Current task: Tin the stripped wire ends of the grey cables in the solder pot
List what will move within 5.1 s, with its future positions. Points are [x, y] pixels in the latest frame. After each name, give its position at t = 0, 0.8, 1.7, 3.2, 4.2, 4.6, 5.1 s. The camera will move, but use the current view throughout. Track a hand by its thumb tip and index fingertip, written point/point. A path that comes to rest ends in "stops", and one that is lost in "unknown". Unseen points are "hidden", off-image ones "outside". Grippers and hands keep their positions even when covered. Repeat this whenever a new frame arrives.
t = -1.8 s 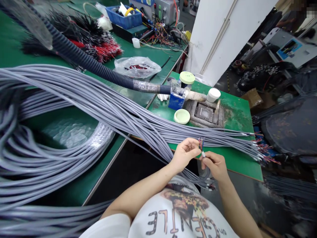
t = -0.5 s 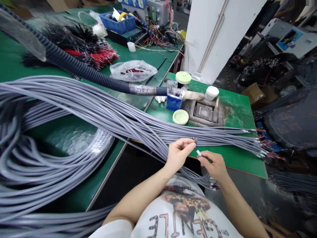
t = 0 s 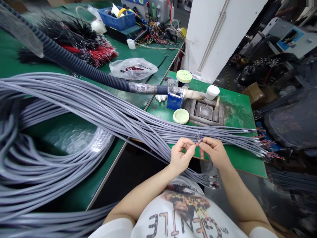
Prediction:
grey cable with stripped wire ends: [203, 145] [196, 117] [215, 117] [199, 142] [200, 144] [201, 145] [219, 161]
left hand: [195, 145]/[192, 146] [186, 137]/[186, 133] [186, 137]/[188, 133] [195, 136]/[192, 139] [195, 136]/[193, 142] [196, 137]/[195, 141] [187, 132]/[186, 132]
right hand: [199, 144]/[198, 148] [185, 113]/[187, 116] [207, 108]/[208, 110] [193, 141]/[193, 128] [194, 143]/[194, 132] [195, 143]/[196, 132] [216, 157]/[215, 157]

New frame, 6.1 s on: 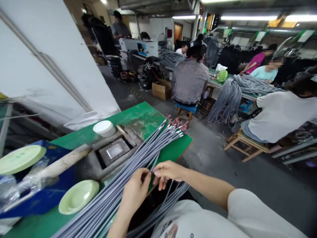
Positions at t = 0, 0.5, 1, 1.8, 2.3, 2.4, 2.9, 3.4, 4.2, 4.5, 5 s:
grey cable with stripped wire ends: [154, 165] [161, 153] [138, 185] [126, 193] [125, 194] [124, 194] [121, 200] [117, 198] [92, 174] [93, 173] [90, 174]
left hand: [149, 174]/[149, 174] [146, 170]/[145, 162] [123, 187]/[129, 185] [107, 199]/[111, 197] [109, 200]/[109, 200] [108, 201]/[108, 200] [102, 202]/[103, 206] [112, 208]/[113, 207] [98, 220]/[93, 214] [104, 216]/[105, 208] [105, 215]/[109, 208]
right hand: [154, 175]/[153, 177] [170, 146]/[162, 148] [155, 186]/[153, 189] [133, 191]/[135, 194] [131, 192]/[131, 195] [130, 194]/[130, 195] [129, 199]/[130, 199] [102, 207]/[111, 203] [68, 190]/[80, 185] stops

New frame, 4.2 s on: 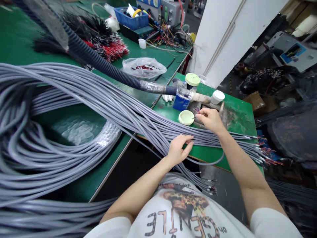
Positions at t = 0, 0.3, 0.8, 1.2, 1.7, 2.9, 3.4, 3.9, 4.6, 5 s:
grey cable with stripped wire ends: [208, 121] [201, 118] [200, 117] [224, 119] [223, 119] [200, 117] [223, 114] [224, 117] [228, 121] [217, 138]
left hand: [192, 143]/[193, 138] [193, 145]/[195, 142] [193, 145]/[196, 144] [193, 146]/[196, 145] [193, 146]/[195, 145] [194, 146]/[196, 145] [194, 146]/[196, 145] [194, 147]/[196, 145] [194, 145]/[197, 144] [210, 134]/[207, 130]
right hand: [196, 115]/[199, 118] [190, 114]/[191, 116] [191, 113]/[192, 115] [213, 110]/[215, 115] [213, 112]/[214, 116] [188, 114]/[191, 117] [210, 109]/[213, 114] [211, 112]/[214, 115] [215, 114]/[218, 119] [211, 130]/[211, 135]

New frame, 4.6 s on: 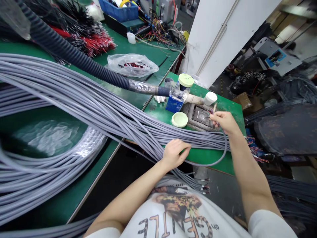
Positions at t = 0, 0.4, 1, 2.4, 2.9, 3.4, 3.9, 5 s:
grey cable with stripped wire ends: [221, 124] [211, 142] [211, 147] [198, 158] [199, 159] [192, 155] [192, 155] [190, 147]
left hand: [189, 148]/[192, 147] [205, 138]/[201, 134] [208, 145]/[206, 138] [200, 154]/[196, 154] [198, 154]/[198, 155] [190, 148]/[192, 149] [191, 149]/[193, 150] [186, 138]/[188, 138]
right hand: [209, 116]/[212, 121] [206, 134]/[206, 139] [209, 136]/[210, 137] [217, 132]/[214, 134] [199, 142]/[199, 143] [202, 142]/[201, 143] [195, 141]/[194, 138] [194, 158]/[190, 152]

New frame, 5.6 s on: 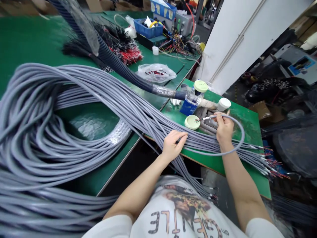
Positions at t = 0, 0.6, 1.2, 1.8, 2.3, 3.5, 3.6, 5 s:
grey cable with stripped wire ends: [216, 116] [207, 115] [226, 114] [231, 117] [231, 117] [232, 118] [232, 118] [220, 158]
left hand: [187, 139]/[190, 137] [187, 139]/[190, 137] [187, 140]/[190, 137] [187, 140]/[189, 137] [187, 140]/[189, 137] [194, 143]/[196, 141] [194, 143]/[196, 141] [220, 160]/[220, 161]
right hand: [219, 114]/[214, 115] [208, 114]/[206, 114] [227, 113]/[224, 113] [231, 116]/[229, 116] [230, 116]/[228, 117] [228, 118]/[227, 118] [227, 118]/[226, 118] [224, 162]/[219, 159]

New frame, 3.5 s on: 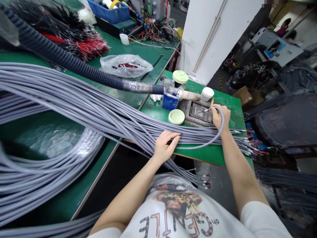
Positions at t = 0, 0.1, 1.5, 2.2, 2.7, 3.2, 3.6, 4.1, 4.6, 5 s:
grey cable with stripped wire ends: [215, 107] [215, 107] [205, 150] [205, 157] [200, 155] [200, 154] [200, 152] [200, 151] [197, 145] [204, 128]
left hand: [179, 138]/[181, 136] [179, 138]/[181, 136] [205, 152]/[206, 153] [202, 156]/[205, 157] [194, 146]/[195, 147] [196, 145]/[194, 147] [196, 145]/[194, 147] [194, 143]/[191, 145] [192, 144]/[191, 141] [180, 140]/[181, 135]
right hand: [212, 108]/[211, 108] [211, 108]/[210, 107] [210, 152]/[205, 150] [203, 160]/[203, 161] [202, 160]/[202, 162] [202, 158]/[200, 160] [198, 153]/[200, 145] [199, 152]/[198, 142] [198, 147]/[191, 140] [195, 122]/[193, 119]

